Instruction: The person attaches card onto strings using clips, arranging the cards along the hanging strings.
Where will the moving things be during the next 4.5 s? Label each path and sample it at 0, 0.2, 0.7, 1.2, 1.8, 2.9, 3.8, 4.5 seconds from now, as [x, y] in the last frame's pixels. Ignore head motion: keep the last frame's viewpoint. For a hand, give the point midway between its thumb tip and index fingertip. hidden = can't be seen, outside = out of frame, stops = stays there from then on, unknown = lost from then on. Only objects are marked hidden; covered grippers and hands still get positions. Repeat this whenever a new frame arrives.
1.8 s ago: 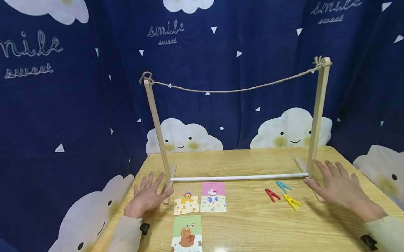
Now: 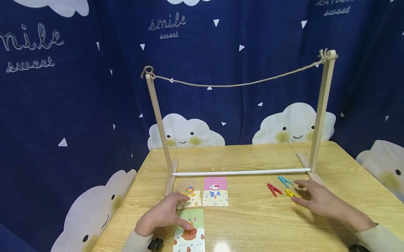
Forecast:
green bear card: [189, 231] [189, 231] [189, 231] [190, 231] [190, 232] [188, 229] [189, 208] [190, 189]
yellow clothespin: [292, 195] [292, 195] [292, 195] [293, 196] [293, 196] [296, 194] [295, 183] [287, 166]
left hand: [192, 212] [192, 214] [193, 217] [193, 219] [192, 221] [189, 210] [188, 191] [188, 174]
right hand: [294, 190] [295, 192] [296, 197] [296, 199] [297, 201] [301, 198] [300, 184] [291, 166]

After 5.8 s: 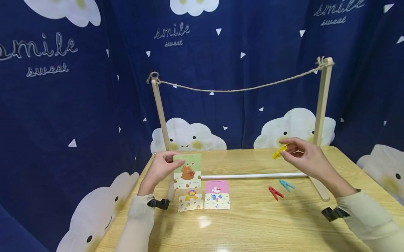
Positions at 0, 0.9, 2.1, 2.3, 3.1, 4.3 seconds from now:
green bear card: [187, 172] [190, 162] [192, 149] [193, 148] [195, 142] [193, 133]
yellow clothespin: [280, 151] [272, 137] [255, 121] [253, 118] [236, 107] [220, 86]
left hand: [187, 159] [188, 150] [189, 138] [190, 137] [192, 130] [190, 119]
right hand: [282, 148] [276, 135] [260, 119] [257, 116] [241, 105] [226, 82]

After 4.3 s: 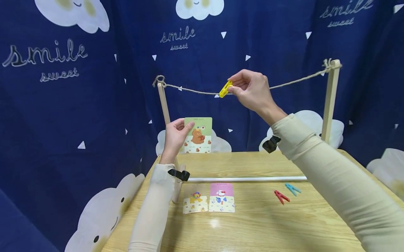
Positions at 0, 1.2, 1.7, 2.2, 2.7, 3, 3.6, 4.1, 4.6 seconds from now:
green bear card: [198, 135] [198, 130] [198, 129] [199, 126] [198, 123] [198, 121] [199, 120] stops
yellow clothespin: [225, 89] [214, 85] [211, 87] [209, 89] [205, 91] [203, 92] stops
left hand: [195, 122] [195, 116] [195, 114] [195, 111] [194, 108] [194, 107] [195, 105] stops
right hand: [231, 85] [220, 79] [216, 82] [215, 84] [210, 85] [209, 85] [207, 86] stops

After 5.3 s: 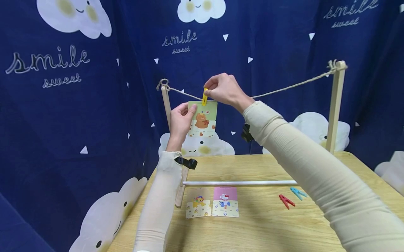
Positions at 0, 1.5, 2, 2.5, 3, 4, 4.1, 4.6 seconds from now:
left hand: [198, 104] [194, 110] [190, 118] [197, 134] [199, 151] [198, 171] [198, 173] [199, 183]
right hand: [207, 90] [217, 91] [224, 97] [235, 106] [260, 121] [304, 164] [305, 165] [309, 174]

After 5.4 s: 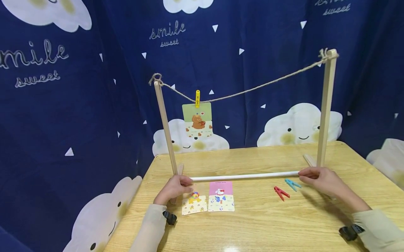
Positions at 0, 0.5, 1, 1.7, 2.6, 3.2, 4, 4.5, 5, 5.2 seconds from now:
left hand: [194, 185] [197, 189] [198, 191] [199, 193] [198, 193] [197, 193] [196, 190] [195, 189] [194, 185] [194, 185]
right hand: [300, 176] [299, 179] [300, 183] [297, 186] [297, 187] [298, 186] [298, 186] [298, 185] [299, 183] [299, 182]

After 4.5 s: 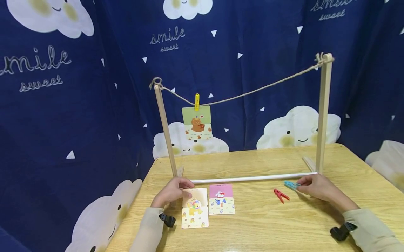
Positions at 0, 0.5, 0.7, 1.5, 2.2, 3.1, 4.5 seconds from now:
orange lion card: [195, 207] [196, 204] [197, 203] [197, 200] [198, 197] [201, 192] [211, 178]
blue clothespin: [292, 185] [291, 183] [291, 182] [291, 177] [293, 173] [293, 167] [290, 153]
left hand: [195, 191] [194, 188] [194, 187] [194, 184] [195, 181] [197, 176] [206, 164]
right hand: [298, 187] [298, 185] [298, 183] [298, 178] [300, 172] [300, 164] [297, 150]

